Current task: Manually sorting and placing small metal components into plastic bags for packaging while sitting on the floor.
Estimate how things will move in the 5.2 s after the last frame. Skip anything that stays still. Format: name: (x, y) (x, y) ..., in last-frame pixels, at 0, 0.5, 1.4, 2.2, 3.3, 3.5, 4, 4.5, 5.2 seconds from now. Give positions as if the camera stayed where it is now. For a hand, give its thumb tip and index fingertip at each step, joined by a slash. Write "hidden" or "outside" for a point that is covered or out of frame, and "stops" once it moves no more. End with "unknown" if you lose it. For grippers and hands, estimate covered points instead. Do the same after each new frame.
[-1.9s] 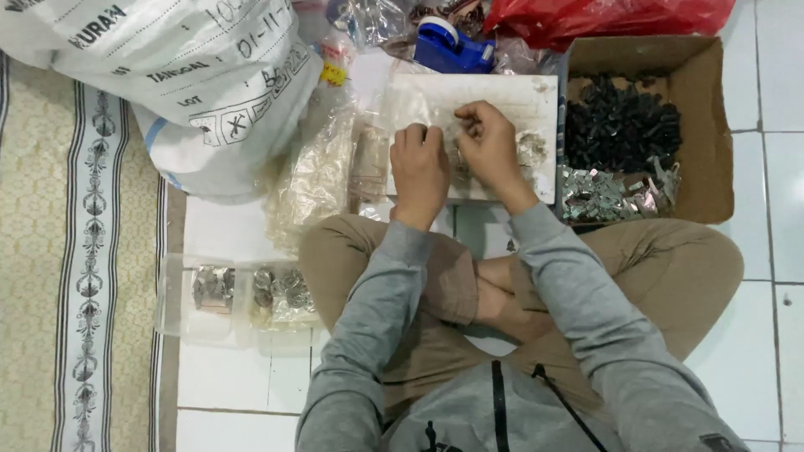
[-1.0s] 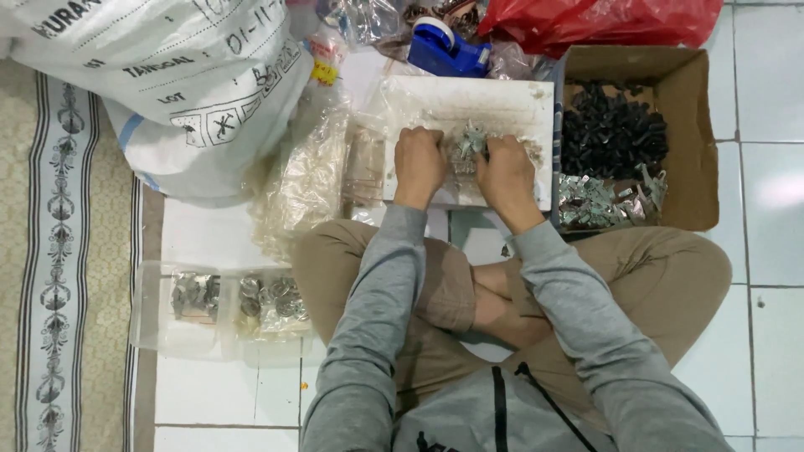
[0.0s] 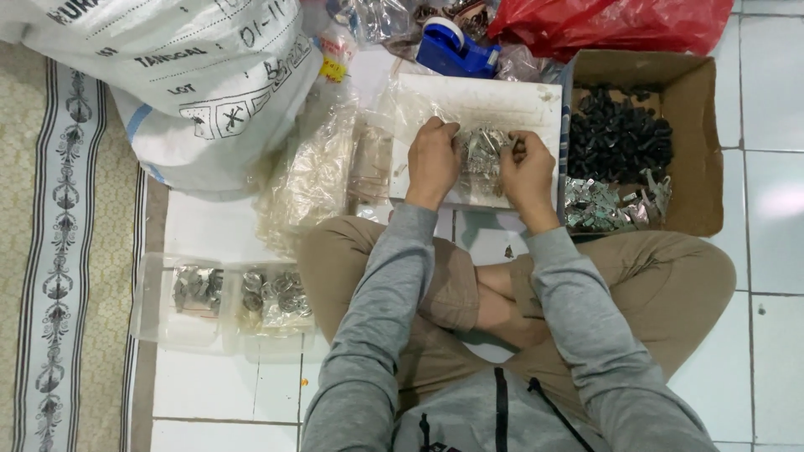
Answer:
flat silver metal piece: (510, 147) (496, 146) (470, 121) hidden hidden hidden hidden hidden hidden
flat silver metal piece: hidden hidden hidden hidden (495, 143) (492, 143) (492, 119) (495, 124) (483, 123)
left hand: (453, 141)/(457, 128) (464, 145)/(474, 126) (463, 126)/(474, 105) (459, 132)/(465, 117) (465, 127)/(467, 115) (469, 130)/(474, 120) (464, 137)/(466, 117) (467, 145)/(467, 115) (454, 132)/(457, 116)
right hand: (507, 150)/(510, 137) (494, 155)/(498, 143) (474, 128)/(474, 108) (484, 162)/(496, 145) (516, 153)/(510, 154) (504, 142)/(500, 147) (509, 109)/(505, 107) (491, 118)/(496, 111) (492, 118)/(495, 115)

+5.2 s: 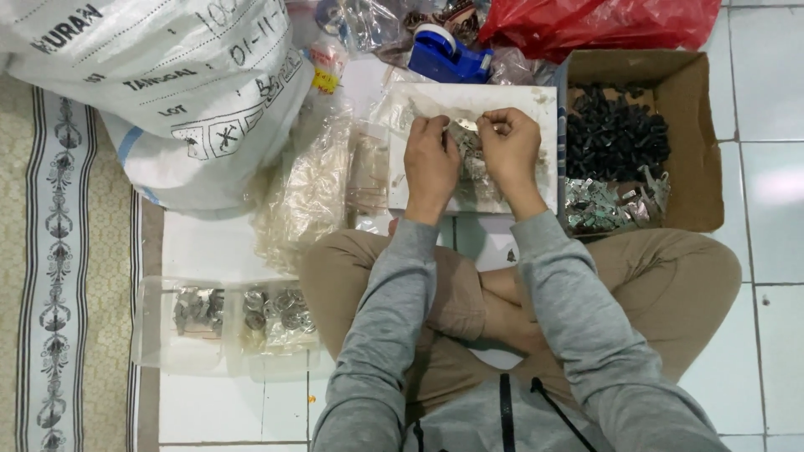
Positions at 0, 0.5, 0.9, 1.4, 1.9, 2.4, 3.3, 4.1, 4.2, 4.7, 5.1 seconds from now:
flat silver metal piece: (475, 126) (450, 125) hidden hidden hidden hidden hidden hidden hidden hidden hidden
left hand: (446, 137)/(448, 121) (441, 127)/(445, 121) (441, 131)/(449, 123) (444, 126)/(450, 118) (428, 120)/(433, 114) (442, 132)/(444, 127) (458, 135)/(461, 132) (442, 127)/(448, 125) stops
right hand: (484, 120)/(486, 117) (454, 139)/(448, 115) (464, 137)/(461, 131) (461, 135)/(454, 116) (461, 168)/(491, 133) (473, 154)/(478, 147) (455, 138)/(472, 116) (470, 164)/(480, 140) (475, 159)/(477, 144) (471, 154)/(479, 147) (500, 139)/(498, 140)

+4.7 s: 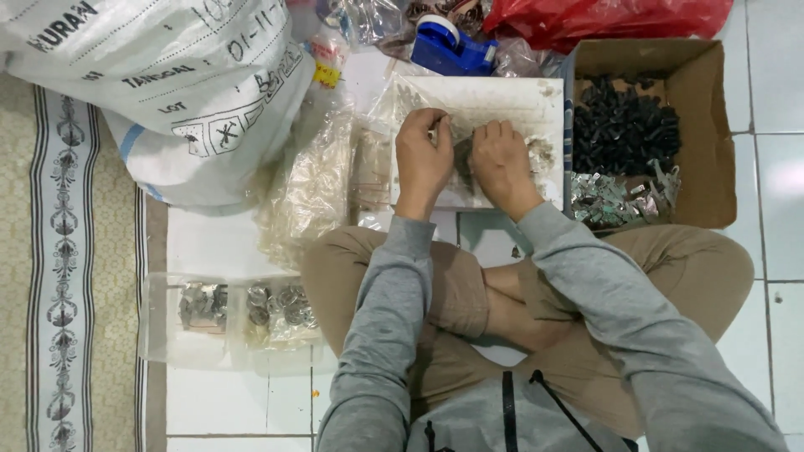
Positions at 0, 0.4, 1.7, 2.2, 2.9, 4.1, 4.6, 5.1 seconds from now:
left hand: (443, 118)/(446, 116) (444, 121)/(446, 117) (455, 128)/(456, 123) (452, 131)/(455, 127) (450, 129)/(452, 125) (448, 141)/(444, 133) (437, 113)/(434, 110) (452, 120)/(450, 119)
right hand: (476, 147)/(484, 140) (505, 131)/(504, 132) (485, 152)/(488, 137) (485, 152)/(486, 142) (477, 141)/(481, 134) (478, 124)/(489, 107) (498, 128)/(500, 93) (485, 154)/(484, 140)

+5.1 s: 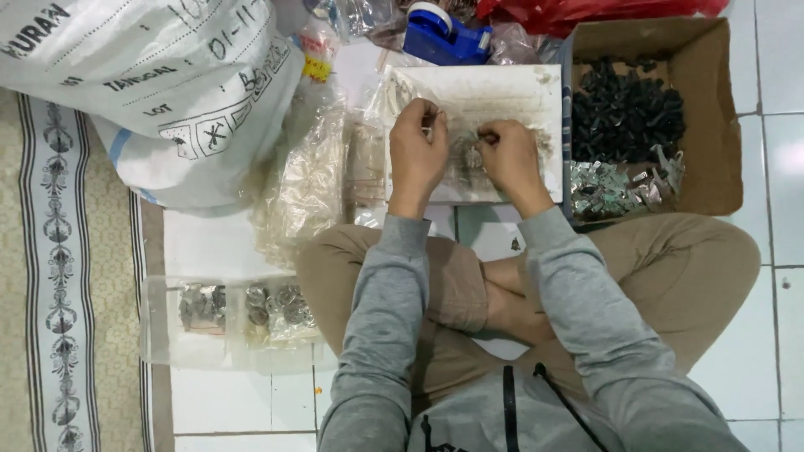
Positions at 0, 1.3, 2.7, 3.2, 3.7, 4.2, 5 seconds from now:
small clear plastic bag: (407, 95) (402, 97) (418, 108) (484, 108) (491, 109) (491, 115) (481, 103)
left hand: (441, 117)/(439, 115) (440, 116)/(435, 114) (478, 131)/(475, 126) (467, 146)/(467, 120) (468, 152)/(471, 134) (473, 157)/(475, 137) (490, 172)/(490, 119)
right hand: (480, 148)/(479, 134) (466, 145)/(475, 129) (481, 125)/(481, 94) (507, 136)/(502, 149) (490, 168)/(496, 131) (491, 158)/(511, 135) (508, 157)/(497, 149)

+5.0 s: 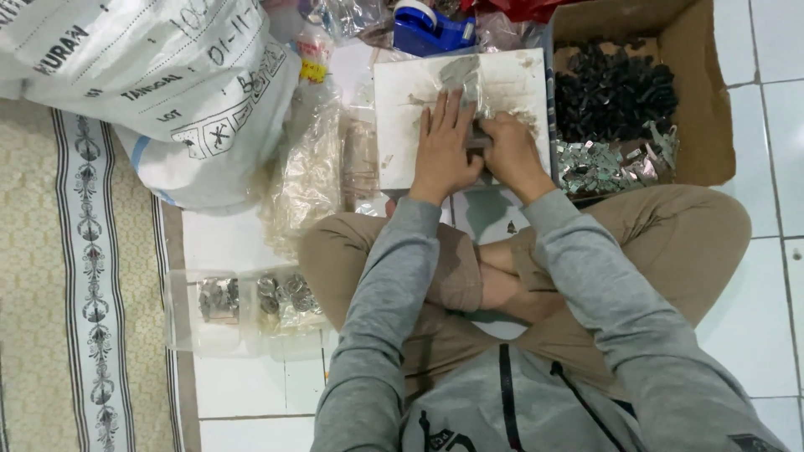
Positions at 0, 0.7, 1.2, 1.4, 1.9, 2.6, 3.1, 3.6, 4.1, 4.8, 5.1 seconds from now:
small clear plastic bag: (462, 90) (476, 109) (476, 114) (475, 120) (475, 123) (473, 124) (473, 119) (467, 121) (464, 121) (462, 111) (456, 105)
left hand: (475, 157)/(472, 105) (470, 160)/(474, 151) (467, 189)/(471, 142) (459, 195)/(465, 171) (464, 193)/(468, 188) (458, 166)/(456, 157) (461, 163)/(464, 143) (454, 142)/(455, 149) (454, 136)/(450, 156) (484, 159)/(477, 130) (496, 162)/(474, 123)
right hand: (492, 142)/(481, 135) (499, 173)/(488, 153) (503, 183)/(488, 151) (499, 184)/(483, 176) (496, 185)/(484, 181) (488, 184)/(485, 169) (497, 139)/(494, 134) (491, 139)/(491, 140) (489, 128)/(497, 147) (496, 129)/(502, 131) (488, 40)/(490, 28)

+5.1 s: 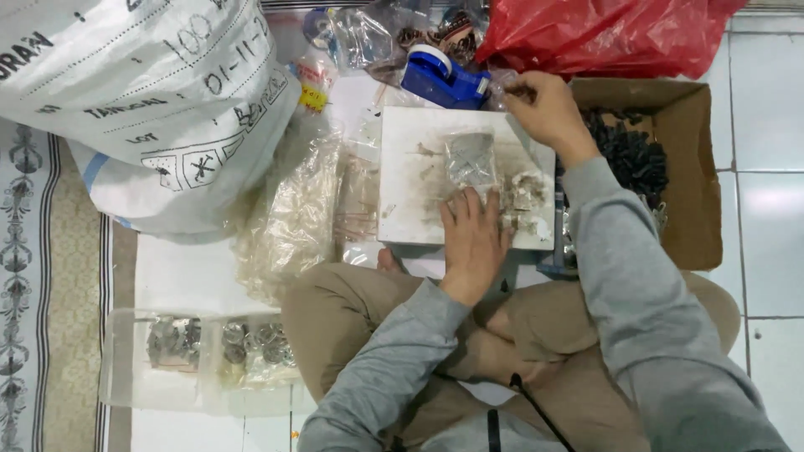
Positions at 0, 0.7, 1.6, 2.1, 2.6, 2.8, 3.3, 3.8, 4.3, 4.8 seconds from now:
small clear plastic bag: (471, 164) (470, 164) (472, 167) (472, 167) (475, 165) (474, 162) (478, 159) (484, 159) (488, 173) (490, 181)
strip of clear tape: hidden hidden hidden hidden (501, 82) (501, 141) (487, 174) hidden hidden hidden
left hand: (507, 228)/(488, 186) (512, 225)/(486, 186) (512, 227)/(488, 186) (512, 229)/(488, 188) (511, 232)/(485, 187) (509, 231)/(484, 191) (513, 234)/(492, 203) (506, 224)/(491, 198) (491, 197)/(494, 194) (449, 162)/(448, 166)
right hand: (509, 102)/(511, 89) (472, 78)/(469, 72) (494, 86)/(491, 73) (499, 88)/(497, 75) (511, 92)/(508, 83) (508, 148)/(502, 138) (491, 183)/(493, 163) (497, 175)/(518, 159) (523, 203)/(511, 149) (519, 157)/(524, 146)

